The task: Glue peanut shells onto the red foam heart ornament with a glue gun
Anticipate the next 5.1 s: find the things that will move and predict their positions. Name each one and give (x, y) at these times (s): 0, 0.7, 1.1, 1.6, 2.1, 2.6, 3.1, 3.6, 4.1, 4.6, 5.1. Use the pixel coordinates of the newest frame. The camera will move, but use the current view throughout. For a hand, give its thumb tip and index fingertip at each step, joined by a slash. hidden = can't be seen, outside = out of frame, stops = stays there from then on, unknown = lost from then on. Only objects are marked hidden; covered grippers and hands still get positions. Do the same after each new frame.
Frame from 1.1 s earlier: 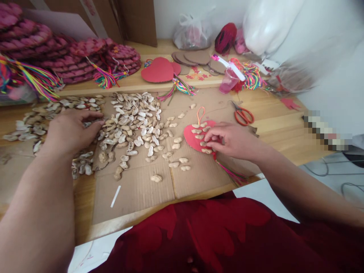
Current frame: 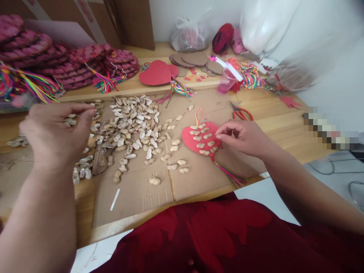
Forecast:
right hand: (218, 136)/(217, 137) (217, 143)/(214, 142) (216, 143)/(213, 142) (215, 143)/(213, 143) (216, 141)/(214, 140) (214, 135)/(210, 133) (213, 136)/(210, 135) (213, 136)/(210, 135) (213, 135)/(210, 135) (213, 128)/(209, 127) (210, 129)/(206, 129)

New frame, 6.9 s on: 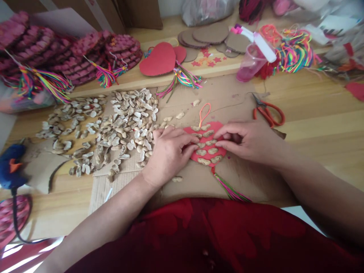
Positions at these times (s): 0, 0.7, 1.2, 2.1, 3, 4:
left hand: (196, 145)/(198, 143) (198, 144)/(198, 142) (197, 144)/(198, 144) (177, 144)/(180, 129) (157, 182)/(160, 170) (169, 169)/(173, 165)
right hand: (215, 143)/(216, 141) (215, 142)/(215, 141) (215, 143)/(215, 141) (227, 131)/(223, 116) (223, 143)/(214, 119) (231, 125)/(226, 112)

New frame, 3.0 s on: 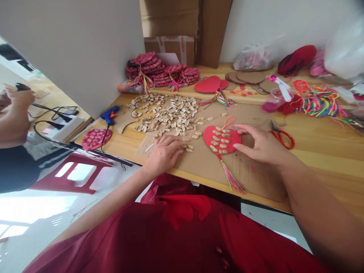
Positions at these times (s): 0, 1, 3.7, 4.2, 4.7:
blue hot glue gun: (109, 115) (109, 115) (95, 103) (154, 97) (224, 119)
left hand: (182, 150)/(186, 144) (191, 147)/(194, 146) (97, 110)/(89, 105) (138, 117)/(134, 110) (189, 140)/(197, 134)
right hand: (235, 143)/(233, 126) (244, 132)/(243, 123) unknown

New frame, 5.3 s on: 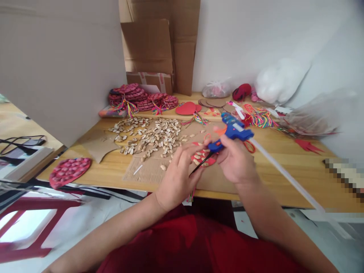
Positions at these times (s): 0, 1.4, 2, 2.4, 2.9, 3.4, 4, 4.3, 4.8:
peanut shell half: (200, 145) (200, 145) (202, 144) (202, 138) (219, 141) (220, 142) (203, 128) (193, 132) (189, 129)
left hand: (204, 167)/(203, 149) (195, 146)/(198, 148) (200, 144)/(208, 144) (199, 140)/(206, 134) (220, 143)/(217, 139) (217, 147)/(219, 138) (207, 132)/(203, 130) (196, 135)/(192, 133) (192, 131)/(189, 131)
right hand: (219, 135)/(213, 133) (229, 135)/(227, 134) (228, 136)/(227, 135) (226, 136)/(226, 135) (222, 137)/(222, 135) (221, 140)/(224, 136) stops

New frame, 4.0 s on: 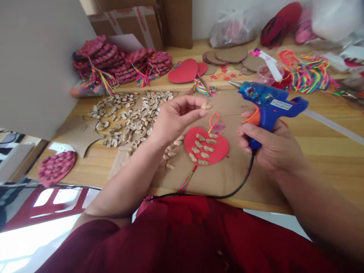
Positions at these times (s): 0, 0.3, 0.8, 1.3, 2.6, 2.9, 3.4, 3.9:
blue hot glue gun: (270, 106) (266, 106) (265, 108) (264, 107) (266, 106) (267, 106) (267, 106) (260, 106)
peanut shell half: (206, 106) (189, 114) (183, 109) (188, 116) (193, 127) (193, 128) (196, 129) hidden
left hand: (213, 113)/(206, 108) (194, 119)/(189, 114) (188, 113)/(185, 110) (192, 124)/(190, 118) (192, 129)/(195, 127) (192, 129)/(195, 128) (191, 130)/(199, 124) (175, 130)/(181, 131)

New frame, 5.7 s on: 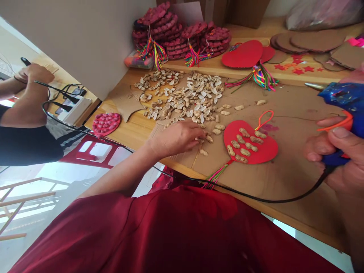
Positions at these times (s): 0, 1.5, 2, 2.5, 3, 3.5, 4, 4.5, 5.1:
blue hot glue gun: hidden outside outside outside outside (358, 101) (361, 106) (359, 106) (355, 111)
peanut shell half: hidden (299, 139) (308, 132) (287, 92) (267, 89) (262, 85) (264, 87) (262, 86) (267, 90)
left hand: (200, 140)/(204, 140) (292, 139)/(296, 134) (301, 134)/(317, 130) (296, 101)/(284, 97) (275, 95)/(263, 91) (271, 89)/(260, 90) (267, 91)/(259, 91) (264, 92)/(260, 91) (273, 92)/(261, 91)

